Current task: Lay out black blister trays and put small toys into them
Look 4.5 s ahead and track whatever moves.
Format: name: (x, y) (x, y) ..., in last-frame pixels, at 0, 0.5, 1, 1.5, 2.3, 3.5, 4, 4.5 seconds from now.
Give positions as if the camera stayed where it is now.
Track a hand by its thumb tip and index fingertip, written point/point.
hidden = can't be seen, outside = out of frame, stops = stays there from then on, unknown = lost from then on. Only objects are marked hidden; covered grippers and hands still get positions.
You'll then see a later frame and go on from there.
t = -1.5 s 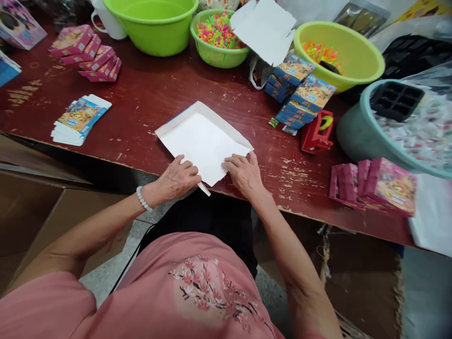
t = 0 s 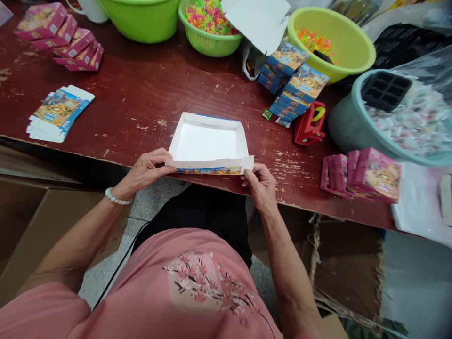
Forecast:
white cardboard display tray: (210, 146) (208, 148) (213, 153) (219, 153) (215, 148) (227, 167) stops
stack of blue toy boxes: (299, 93) (299, 93) (299, 93) (299, 93) (299, 93) (303, 95) (304, 95) (296, 116)
left hand: (177, 167)/(175, 168) (179, 171)/(178, 173) (185, 166)/(187, 160) (191, 175)/(194, 180) (203, 177)/(204, 177) (315, 75)/(299, 90) (308, 89)/(300, 89) (276, 132)/(296, 88)
right hand: (245, 170)/(247, 170) (239, 184)/(227, 182) (230, 173)/(232, 167) (216, 184)/(214, 183) (229, 177)/(223, 176) (310, 104)/(293, 112) (308, 102)/(297, 108) (287, 133)/(320, 103)

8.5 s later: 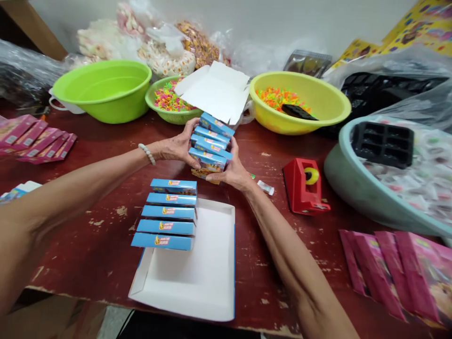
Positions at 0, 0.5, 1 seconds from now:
stack of blue toy boxes: (210, 146) (224, 150) (246, 157)

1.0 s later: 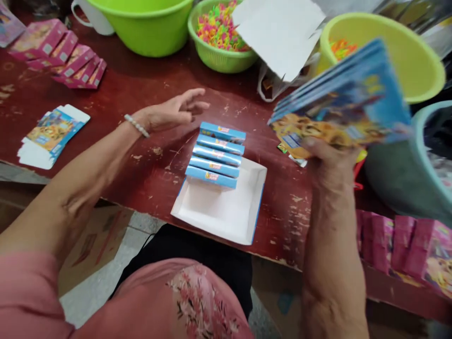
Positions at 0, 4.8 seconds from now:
stack of blue toy boxes: (339, 108) (185, 204)
stack of pink toy boxes: (58, 55) (169, 77)
left hand: (199, 127)/(208, 95) (158, 101)/(128, 42)
right hand: (298, 136)/(325, 104) (159, 97)/(160, 51)

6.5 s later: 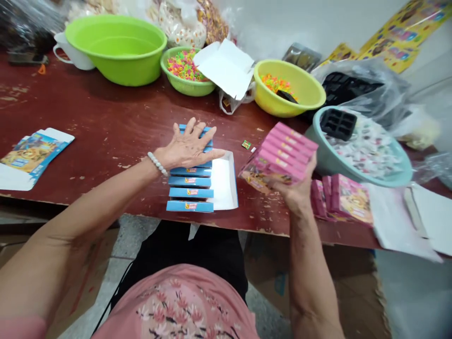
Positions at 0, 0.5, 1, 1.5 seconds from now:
stack of pink toy boxes: (280, 158) (267, 177) (236, 156) (236, 157)
left hand: (222, 152)/(215, 126) (208, 164)/(213, 138) (206, 152)/(212, 136) (205, 146)/(211, 137)
right hand: (261, 178)/(305, 139) (253, 191)/(286, 166) (232, 172)/(241, 152) (232, 175)/(238, 158)

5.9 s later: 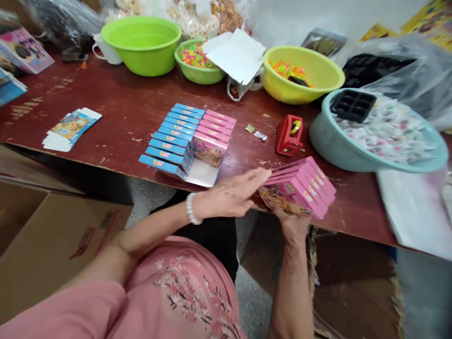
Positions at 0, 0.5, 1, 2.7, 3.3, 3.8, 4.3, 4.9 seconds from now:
stack of blue toy boxes: (167, 152) (167, 152) (167, 152) (167, 152) (167, 152) (167, 152) (174, 151) (179, 147)
stack of pink toy boxes: (214, 136) (214, 136) (214, 136) (214, 136) (214, 136) (214, 136) (218, 124) (218, 132)
stack of pink toy boxes: (299, 189) (252, 169) (248, 156) (214, 160) (201, 157) (201, 161) (212, 160) (213, 164)
left hand: (253, 200)/(273, 169) (170, 177)/(180, 140) (174, 174)/(183, 145) (197, 158)/(208, 135) (196, 159)/(206, 139) (149, 116)/(161, 116) (175, 135)/(178, 128) (172, 145)/(172, 114)
right hand: (265, 199)/(278, 187) (223, 194)/(231, 186) (209, 180)/(217, 173) (197, 179)/(222, 151) (176, 173)/(200, 134) (247, 119)/(250, 123) (218, 118)/(235, 95) (218, 113)/(227, 99)

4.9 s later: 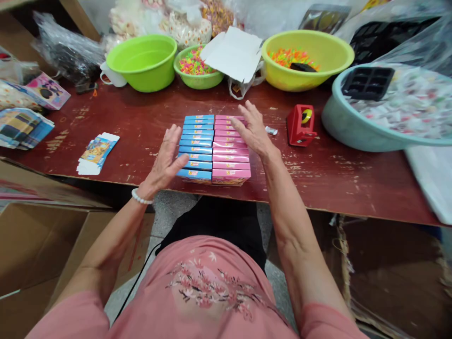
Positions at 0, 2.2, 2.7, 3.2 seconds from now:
clear plastic bag: (434, 188) outside outside (430, 191)
right hand: (229, 121)/(234, 105) (430, 189)/outside (413, 191)/(419, 185) (431, 209)/(432, 197)

